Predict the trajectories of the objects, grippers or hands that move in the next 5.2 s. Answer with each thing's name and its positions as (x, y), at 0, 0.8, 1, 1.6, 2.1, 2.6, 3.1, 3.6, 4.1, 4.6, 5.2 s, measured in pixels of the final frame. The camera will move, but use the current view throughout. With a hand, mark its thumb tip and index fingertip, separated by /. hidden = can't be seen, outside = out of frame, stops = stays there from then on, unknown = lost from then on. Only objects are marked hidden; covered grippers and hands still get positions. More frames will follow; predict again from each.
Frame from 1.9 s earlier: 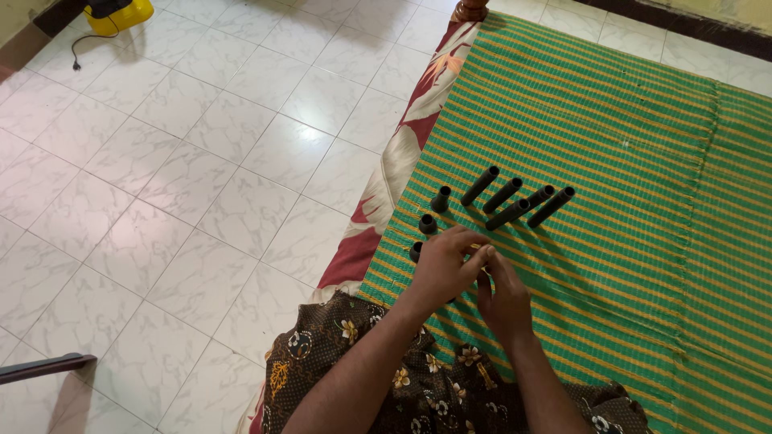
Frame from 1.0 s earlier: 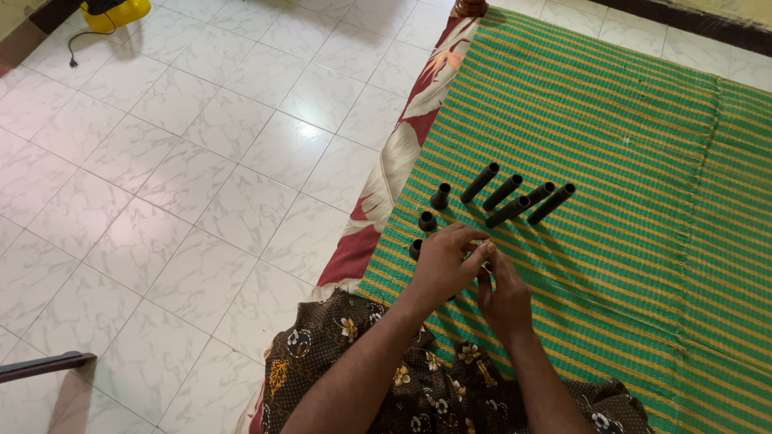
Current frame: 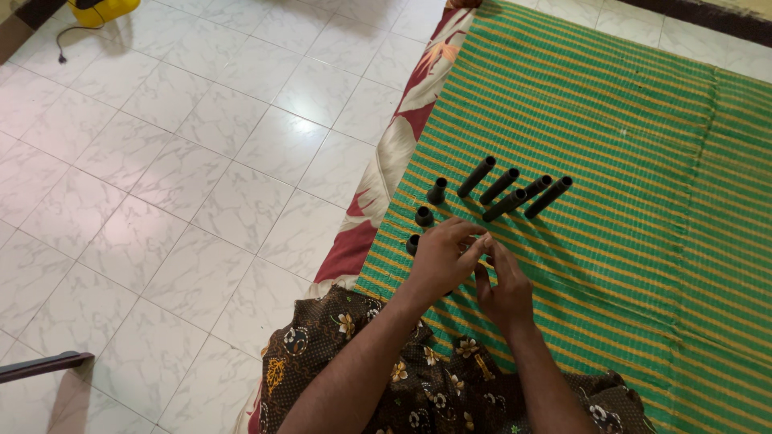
round maroon plastic basket: hidden hidden hidden hidden outside outside outside outside (576, 408) (558, 360) (542, 289)
left hand: (489, 237)/(486, 231) (485, 234)/(482, 224) (487, 230)/(485, 221) (478, 249)/(483, 235) outside/(707, 431) outside outside (638, 427)/(646, 396) (418, 328)/(436, 277) (468, 326)/(460, 282) (491, 306)/(479, 286)
right hand: (477, 264)/(488, 235) (494, 255)/(504, 229) (510, 258)/(523, 233) (621, 282)/(655, 251) outside outside outside outside outside/(660, 404) (666, 397)/(653, 370) (614, 305)/(615, 290)

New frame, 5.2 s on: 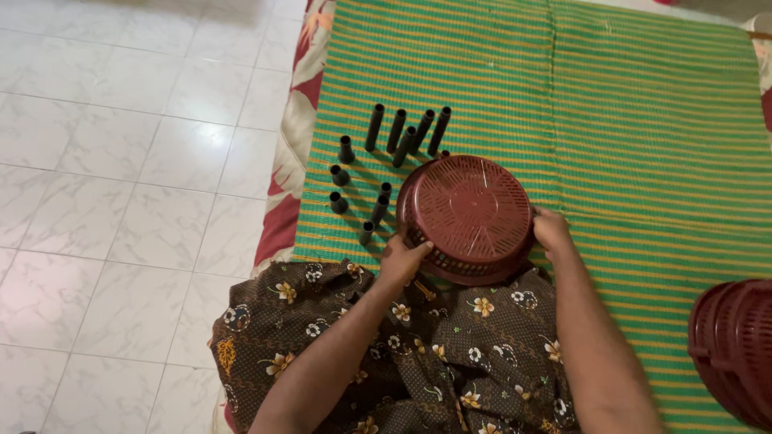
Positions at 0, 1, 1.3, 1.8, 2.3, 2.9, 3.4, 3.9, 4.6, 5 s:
round maroon plastic basket: (467, 217) (456, 213) (456, 213) (456, 213) (456, 213) (456, 213) (455, 217) (468, 216) (525, 205) (451, 267)
short black flared plastic leg: (338, 203) (338, 203) (331, 196) (305, 184) (434, 243) (447, 219) (444, 217) (481, 211) (577, 227) (591, 235)
left hand: (427, 245)/(414, 234) (330, 190)/(322, 168) (329, 196)/(328, 180) (290, 199)/(278, 182) (414, 242)/(420, 242) (409, 245)/(394, 236) (418, 263)/(410, 249) (440, 253)/(428, 245) (533, 244)/(530, 225) (428, 250)/(437, 230)
right hand: (531, 216)/(530, 204) (427, 201)/(424, 191) (431, 200)/(428, 190) (440, 203)/(438, 190) (428, 252)/(433, 221) (452, 211)/(453, 205) (448, 210)/(452, 203) (488, 204)/(492, 195) (590, 234)/(604, 212) (596, 264)/(639, 209)

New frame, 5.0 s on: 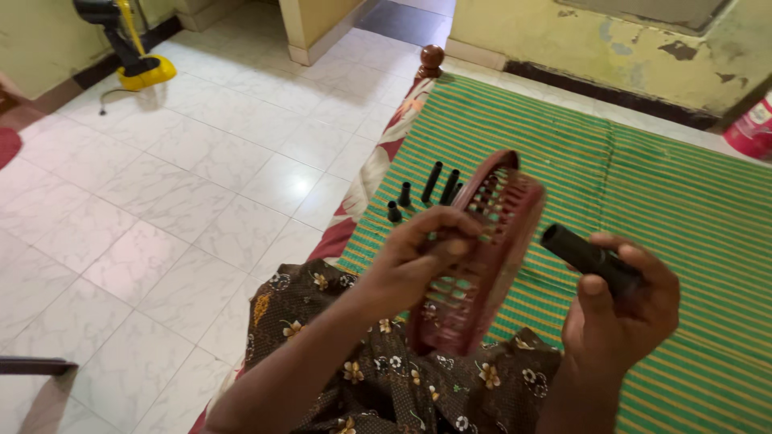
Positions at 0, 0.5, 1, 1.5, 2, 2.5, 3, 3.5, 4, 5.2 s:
round maroon plastic basket: (479, 256) (366, 311) (376, 314) (378, 316) (383, 320) (381, 325) (382, 327) (385, 325) stops
short black flared plastic leg: (591, 260) (437, 257) (431, 264) (426, 269) (425, 274) (426, 277) (423, 274) (429, 278) stops
left hand: (464, 249)/(474, 236) (373, 262)/(382, 243) (384, 265)/(394, 252) (391, 267)/(397, 254) (395, 271)/(401, 258) (398, 272)/(405, 258) (398, 270)/(408, 252) (399, 273)/(407, 257) (399, 272)/(408, 259) (404, 272)/(413, 260)
right hand: (592, 281)/(632, 250) (449, 273)/(459, 246) (443, 282)/(455, 257) (439, 286)/(447, 267) (436, 295)/(444, 269) (434, 303)/(447, 259) (430, 299)/(443, 250) (435, 298)/(453, 270) (431, 305)/(448, 266) (429, 299)/(446, 264)

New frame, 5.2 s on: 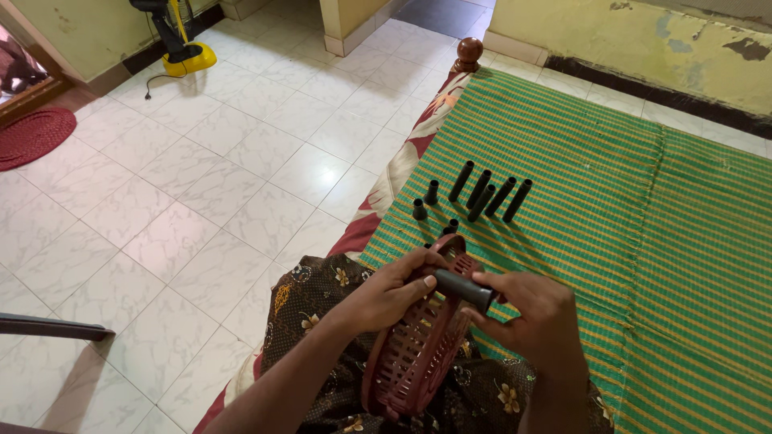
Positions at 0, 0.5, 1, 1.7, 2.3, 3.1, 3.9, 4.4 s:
left hand: (435, 278)/(445, 266) (442, 283)/(454, 271) (438, 283)/(449, 273) (442, 288)/(454, 275) (443, 290)/(451, 279) (449, 289)/(458, 280) (449, 287)/(458, 276) (451, 285)/(461, 271)
right hand: (462, 311)/(481, 274) (463, 303)/(473, 276) (468, 286)/(470, 270) (454, 301)/(462, 272) (468, 286)/(469, 278) (474, 280)/(469, 276) (463, 279)/(467, 270) (478, 269)/(471, 266)

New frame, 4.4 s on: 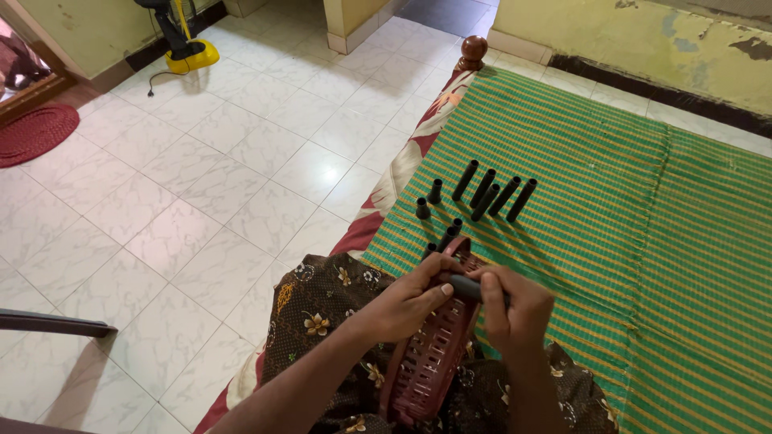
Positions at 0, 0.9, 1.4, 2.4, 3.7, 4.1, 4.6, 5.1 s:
round maroon plastic basket: (431, 338) (432, 338) (429, 337) (426, 340) (431, 337) (453, 350) (313, 242) (335, 87)
short black flared plastic leg: (473, 289) (474, 288) (470, 290) (471, 298) (473, 295) (481, 328) (389, 331) (434, 220)
left hand: (453, 285)/(463, 271) (448, 283)/(457, 272) (443, 287)/(453, 274) (445, 293)/(454, 276) (442, 288)/(431, 244) (456, 318)/(455, 265) (326, 354)/(290, 245) (374, 236)/(315, 138)
right hand: (481, 268)/(474, 266) (478, 274)/(473, 267) (473, 273)/(465, 265) (462, 294)/(468, 268) (463, 285)/(471, 277) (487, 319)/(489, 308) (386, 337)/(392, 307) (439, 204)/(447, 194)

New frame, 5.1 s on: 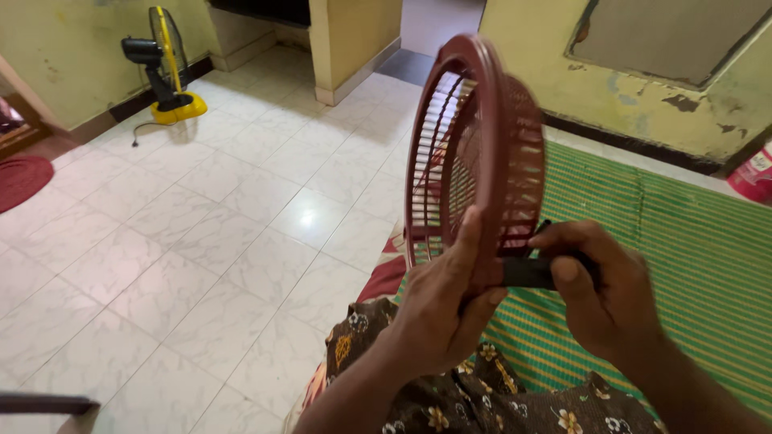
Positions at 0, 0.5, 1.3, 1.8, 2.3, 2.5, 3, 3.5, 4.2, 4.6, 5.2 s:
round maroon plastic basket: (475, 163) (421, 144) (395, 141) (408, 146) (403, 146) (434, 162) (442, 163) (443, 166) (428, 162) (430, 158) (437, 164)
short black flared plastic leg: (543, 272) (481, 223) (455, 208) (461, 211) (466, 210) (465, 206) (471, 212) (473, 213) stops
left hand: (500, 290)/(468, 207) (448, 230)/(414, 177) (427, 208)/(390, 169) (435, 213)/(398, 171) (443, 219)/(404, 177) (433, 213)/(404, 170) (442, 219)/(407, 175) (443, 218)/(410, 176) (449, 219)/(408, 177) (451, 220)/(415, 177) (443, 219)/(411, 178)
right hand: (556, 259)/(547, 249) (494, 185)/(488, 196) (464, 169)/(474, 203) (467, 183)/(476, 217) (473, 180)/(478, 209) (468, 204)/(491, 194) (473, 199)/(492, 199) (480, 191)/(494, 202) (484, 191)/(493, 200) (482, 191)/(494, 208) (483, 206)/(499, 200)

